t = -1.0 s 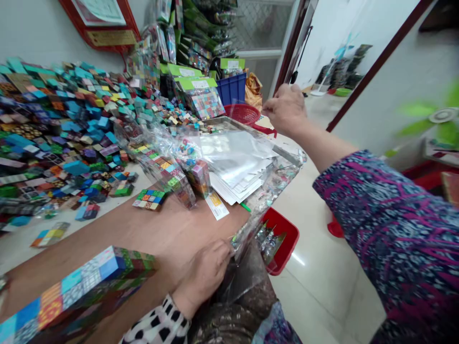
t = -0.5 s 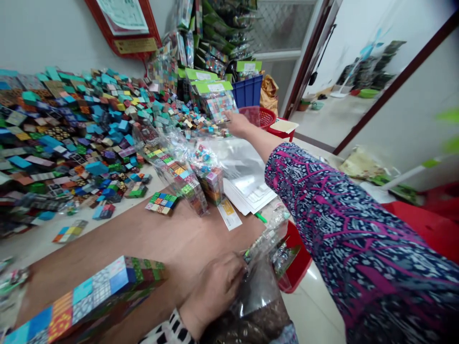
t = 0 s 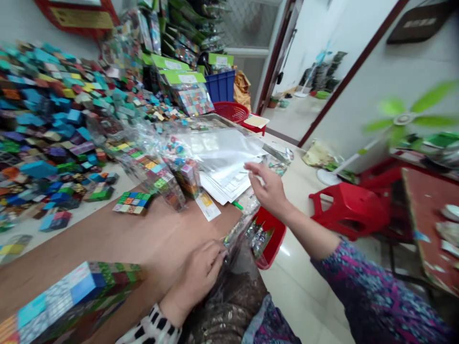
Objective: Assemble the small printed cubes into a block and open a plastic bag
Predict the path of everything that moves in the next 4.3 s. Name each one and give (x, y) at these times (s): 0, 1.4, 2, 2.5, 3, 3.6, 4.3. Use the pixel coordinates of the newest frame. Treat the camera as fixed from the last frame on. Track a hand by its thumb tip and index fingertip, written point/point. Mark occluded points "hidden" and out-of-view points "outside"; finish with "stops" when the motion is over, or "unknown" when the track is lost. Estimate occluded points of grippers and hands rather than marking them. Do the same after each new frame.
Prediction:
clear plastic bag: (239, 260) (260, 240) (260, 256) (263, 268) (265, 270) (255, 281) (216, 333)
left hand: (223, 252)/(227, 259) (259, 253)/(250, 258) (253, 261)/(254, 255) (242, 264)/(242, 272) (258, 269)/(254, 282) (248, 300)/(240, 312) outside
right hand: (252, 175)/(243, 166) (267, 279)/(262, 250) (275, 289)/(272, 284) (303, 316)/(298, 317) (285, 317)/(280, 311) (268, 313)/(260, 305) outside

